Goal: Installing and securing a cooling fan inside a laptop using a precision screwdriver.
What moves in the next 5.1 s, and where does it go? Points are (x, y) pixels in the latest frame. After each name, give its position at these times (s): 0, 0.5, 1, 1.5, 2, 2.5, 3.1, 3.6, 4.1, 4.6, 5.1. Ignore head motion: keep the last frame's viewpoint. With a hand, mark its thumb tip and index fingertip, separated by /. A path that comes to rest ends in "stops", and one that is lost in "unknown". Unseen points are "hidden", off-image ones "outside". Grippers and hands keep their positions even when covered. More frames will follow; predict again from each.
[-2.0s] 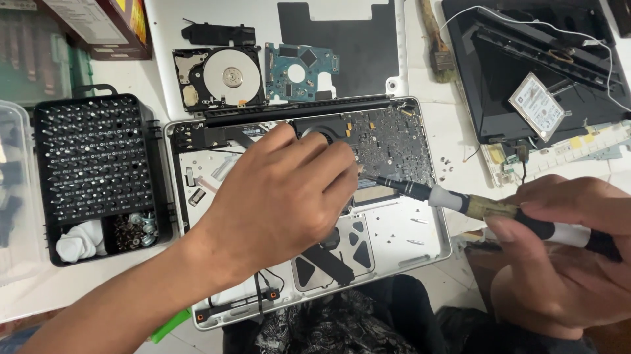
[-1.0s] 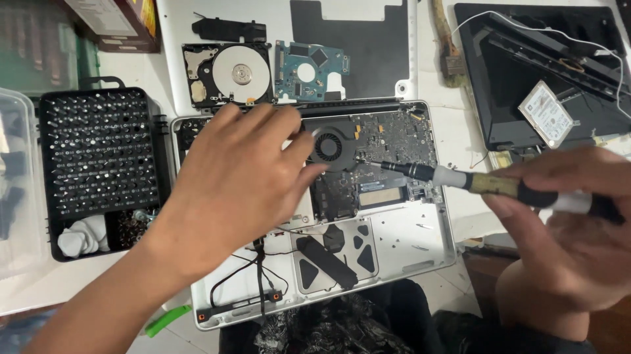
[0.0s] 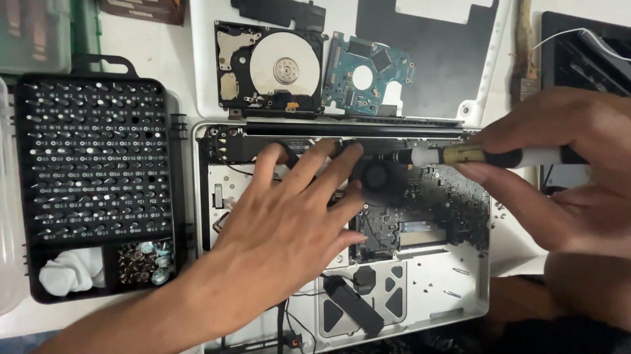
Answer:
precision screwdriver with yellow tape: (463, 154) (478, 158) (545, 177) (528, 198) (527, 205) (518, 215) (516, 150) (458, 138) (455, 137) (431, 139) (402, 136)
left hand: (356, 243)/(349, 199) (355, 244)/(349, 196) (371, 206)/(354, 173) (374, 212)/(364, 199) (364, 209)/(355, 209) (348, 203)/(348, 198) (368, 207)/(334, 191) (367, 235)/(349, 176) (368, 239)/(349, 174) (366, 246)/(350, 171) (361, 249)/(342, 175)
right hand: (461, 196)/(482, 130) (504, 180)/(486, 163) (564, 186)/(584, 155) (560, 212)/(598, 182) (556, 221)/(603, 199) (524, 228)/(573, 216) (569, 203)/(531, 167) (459, 151)/(493, 110) (451, 149)/(485, 113) (424, 148)/(453, 119) (392, 145)/(409, 106)

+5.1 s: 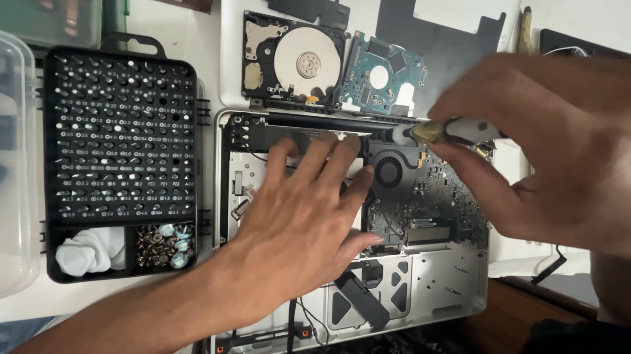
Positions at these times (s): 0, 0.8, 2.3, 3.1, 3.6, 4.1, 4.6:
precision screwdriver with yellow tape: (432, 132) (434, 116) (435, 114) (434, 113) (424, 120) (423, 123) (427, 107)
left hand: (375, 242)/(359, 171) (372, 239)/(360, 174) (371, 247)/(347, 216) (371, 242)/(347, 214) (372, 239)/(346, 215) (372, 238)/(344, 215) (374, 235)/(351, 211)
right hand: (421, 140)/(441, 104) (427, 133)/(458, 76) (416, 141)/(438, 82) (423, 133)/(444, 76) (401, 133)/(429, 112) (414, 135)/(440, 119) (404, 121)/(455, 123)

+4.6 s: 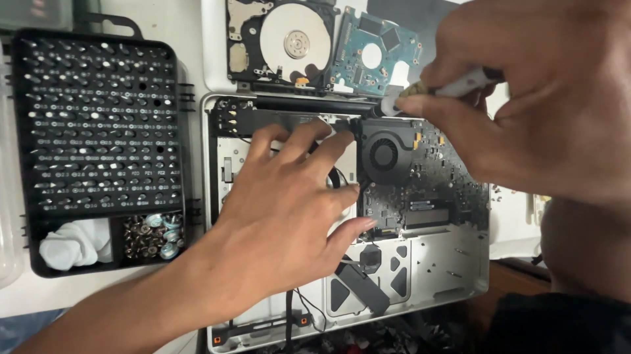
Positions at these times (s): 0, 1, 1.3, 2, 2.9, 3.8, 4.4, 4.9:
precision screwdriver with yellow tape: (420, 92) (551, 244) (538, 311) (520, 294) (551, 346) outside outside (589, 344)
tiny black screw: hidden (402, 262) (402, 262) (402, 262) (426, 275) (419, 271) (422, 296) (442, 292)
left hand: (370, 226)/(346, 202) (374, 236)/(364, 202) (414, 260)/(419, 220) (432, 276)/(437, 263) (491, 279)/(464, 287) (483, 279)/(457, 295) (498, 310)/(477, 313) (561, 339)/(536, 328)
right hand: (396, 107)/(449, 108) (551, 278)/(540, 254) (536, 318)/(551, 304) (508, 301)/(554, 295) outside outside outside outside

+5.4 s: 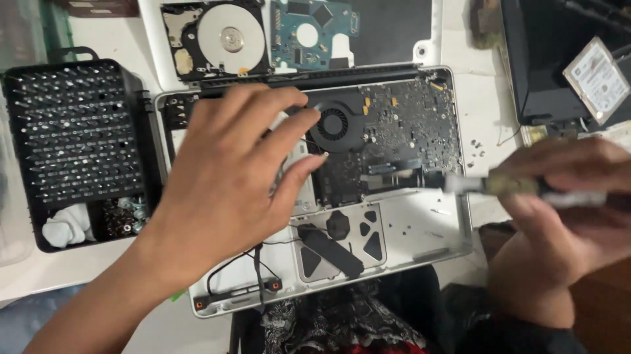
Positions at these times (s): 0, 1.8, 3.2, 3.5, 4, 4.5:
precision screwdriver with yellow tape: (505, 185) (337, 79) (321, 65) (316, 64) (318, 64) (308, 76)
left hand: (321, 161)/(316, 116) (308, 185)/(301, 162) (314, 180)/(302, 157) (313, 179)/(300, 155) (312, 179)/(298, 157) (312, 177)/(294, 161)
right hand: (511, 187)/(559, 180) (334, 90)/(351, 55) (312, 89)/(325, 26) (306, 87)/(312, 33) (309, 93)/(319, 43) (297, 102)/(303, 71)

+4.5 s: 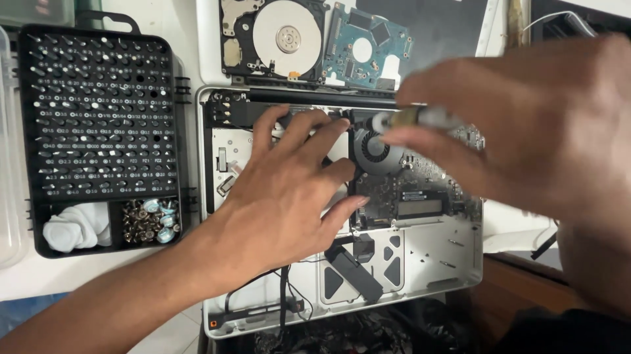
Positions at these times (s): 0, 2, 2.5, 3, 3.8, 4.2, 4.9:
precision screwdriver with yellow tape: (406, 119) hidden hidden (323, 95) (356, 101) (397, 108) (417, 124)

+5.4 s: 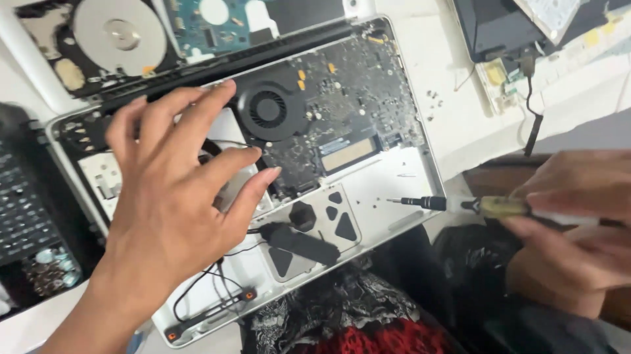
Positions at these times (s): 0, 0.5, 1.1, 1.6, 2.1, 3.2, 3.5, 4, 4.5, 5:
precision screwdriver with yellow tape: (499, 206) (456, 211) (484, 210) (488, 217) (489, 217) (325, 88) (309, 92) (298, 93) (280, 98) (262, 115)
tiny black screw: (358, 202) (359, 198) (373, 216) (366, 219) (364, 221) hidden hidden hidden hidden hidden
left hand: (278, 173)/(256, 160) (356, 213)/(347, 196) (346, 211)/(373, 206) (376, 219)/(370, 216) (385, 223)/(378, 214) (266, 187)/(237, 133) (259, 194)/(239, 149) (253, 195)/(237, 149) (253, 194)/(237, 148) (257, 190)/(241, 140)
right hand: (507, 220)/(527, 196) (459, 218)/(482, 208) (490, 211)/(521, 202) (501, 220)/(537, 209) (497, 231)/(539, 210) (330, 93)/(351, 49) (313, 95)/(331, 53) (311, 106)/(316, 53) (288, 114)/(289, 66) (264, 139)/(266, 102)

